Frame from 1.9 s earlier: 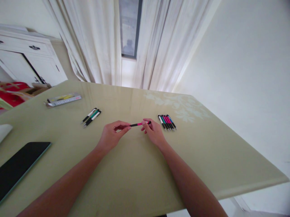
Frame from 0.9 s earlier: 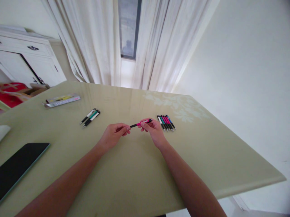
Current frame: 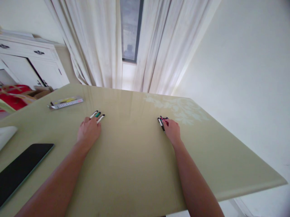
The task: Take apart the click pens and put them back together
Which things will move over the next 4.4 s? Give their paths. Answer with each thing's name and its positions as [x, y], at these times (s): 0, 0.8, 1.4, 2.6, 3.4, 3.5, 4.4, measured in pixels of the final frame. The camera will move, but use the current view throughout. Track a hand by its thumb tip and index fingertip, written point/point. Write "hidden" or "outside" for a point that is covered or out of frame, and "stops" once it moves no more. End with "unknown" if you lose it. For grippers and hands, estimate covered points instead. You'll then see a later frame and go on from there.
white click pen with black grip: [99, 121] [136, 128] [135, 130] [135, 131] [138, 129] [140, 128] [148, 131]
left hand: [99, 122]/[99, 121] [131, 130]/[132, 130] [131, 131]/[130, 134] [131, 132]/[130, 135] [126, 129]/[128, 130] [125, 129]/[128, 129] [129, 131]/[132, 131]
right hand: [163, 121]/[162, 122] [140, 129]/[140, 130] [140, 129]/[139, 130] [139, 130]/[139, 130] [142, 130]/[141, 130] [143, 129]/[142, 128] [138, 131]/[138, 131]

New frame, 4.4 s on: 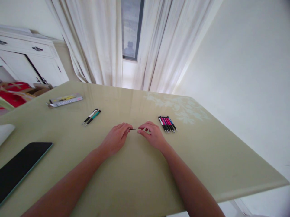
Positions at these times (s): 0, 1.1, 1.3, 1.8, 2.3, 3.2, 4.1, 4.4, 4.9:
white click pen with black grip: [149, 130] [149, 124] stops
black pen grip section: [128, 130] [127, 132] [128, 132] [130, 133] [136, 132] [144, 128] [144, 125] stops
left hand: [129, 130]/[132, 130] [131, 133]/[132, 133] [131, 132]/[133, 132] [132, 133]/[134, 133] [130, 132]/[131, 131] [132, 130]/[134, 128] [123, 125]/[124, 124] [123, 125]/[124, 125] [127, 127]/[129, 127]
right hand: [138, 130]/[138, 130] [133, 132]/[132, 135] [133, 132]/[131, 135] [133, 134]/[130, 135] [133, 133]/[132, 134] [139, 126]/[140, 128] [145, 128]/[148, 130] [145, 128]/[148, 129] [143, 127]/[144, 126]

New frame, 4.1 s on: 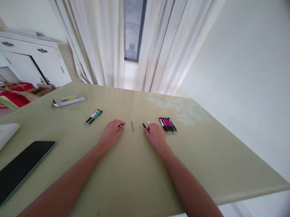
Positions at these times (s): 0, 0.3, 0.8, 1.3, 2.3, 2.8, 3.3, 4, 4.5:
black pen grip section: [145, 126] [145, 126] [145, 125] [145, 125] hidden hidden [146, 125] [134, 128] [133, 127]
thin pen ink refill: [132, 126] [132, 126] [132, 126] [131, 126] [128, 127] [130, 126] [126, 123] [124, 121] [128, 123]
small metal pen spring: [140, 127] [140, 127] [140, 127] [139, 128] [135, 133] [136, 130] hidden hidden hidden
left hand: [124, 125]/[125, 125] [124, 125]/[125, 125] [128, 127]/[129, 127] [131, 134]/[133, 136] [126, 119]/[124, 120] [132, 125]/[131, 126] [129, 123]/[130, 121] [126, 120]/[125, 117] [131, 125]/[133, 124]
right hand: [146, 129]/[148, 130] [146, 128]/[148, 130] [144, 127]/[144, 127] [140, 130]/[140, 132] [136, 133]/[134, 129] [138, 131]/[138, 126] [147, 126]/[148, 125] [137, 131]/[138, 128] [136, 131]/[137, 128]

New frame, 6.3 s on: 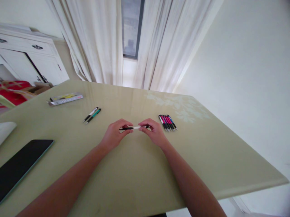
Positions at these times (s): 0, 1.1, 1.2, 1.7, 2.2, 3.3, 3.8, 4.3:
left hand: [133, 129]/[133, 126] [134, 129]/[132, 128] [134, 129]/[133, 128] [131, 125]/[132, 126] [133, 129]/[132, 127] [133, 127]/[133, 123] [129, 123]/[129, 126] [130, 127]/[129, 123]
right hand: [139, 128]/[139, 126] [138, 129]/[139, 127] [138, 129]/[139, 127] [138, 129]/[137, 128] [137, 129]/[137, 129] [137, 128]/[137, 134] stops

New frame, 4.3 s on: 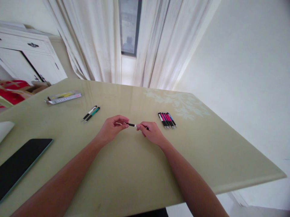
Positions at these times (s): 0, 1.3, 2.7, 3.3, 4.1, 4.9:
white click pen with black grip: [136, 125] [137, 125] [142, 123] [141, 123] [162, 110] [166, 115]
white click pen with black grip: [90, 112] [90, 112] [90, 112] [90, 112] [90, 112] [82, 111]
left hand: [130, 124]/[128, 121] [129, 121]/[129, 125] [132, 126]/[131, 124] [132, 126]/[131, 124] [110, 116]/[111, 113] [92, 117]/[92, 116]
right hand: [138, 125]/[138, 131] [138, 125]/[139, 130] [143, 119]/[144, 119] [143, 119]/[143, 118] [160, 111]/[161, 118] [165, 114]/[166, 118]

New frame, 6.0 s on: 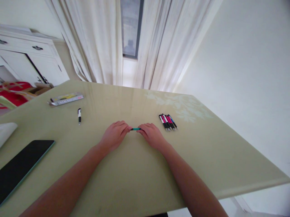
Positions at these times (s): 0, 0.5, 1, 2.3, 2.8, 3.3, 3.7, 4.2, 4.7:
teal click pen with black grip: [135, 129] [135, 129] [134, 130] [148, 120] [149, 122] [148, 122] [146, 122] stops
thin pen ink refill: hidden hidden hidden [130, 126] [132, 128] [134, 129] [136, 125] [139, 125] [133, 128]
right hand: [137, 131]/[138, 131] [137, 131]/[138, 131] [137, 132]/[137, 132] [146, 121]/[145, 124] [147, 124]/[148, 122] [139, 129]/[138, 131] [144, 124]/[144, 125] [143, 129]/[145, 130] [135, 135]/[139, 134]

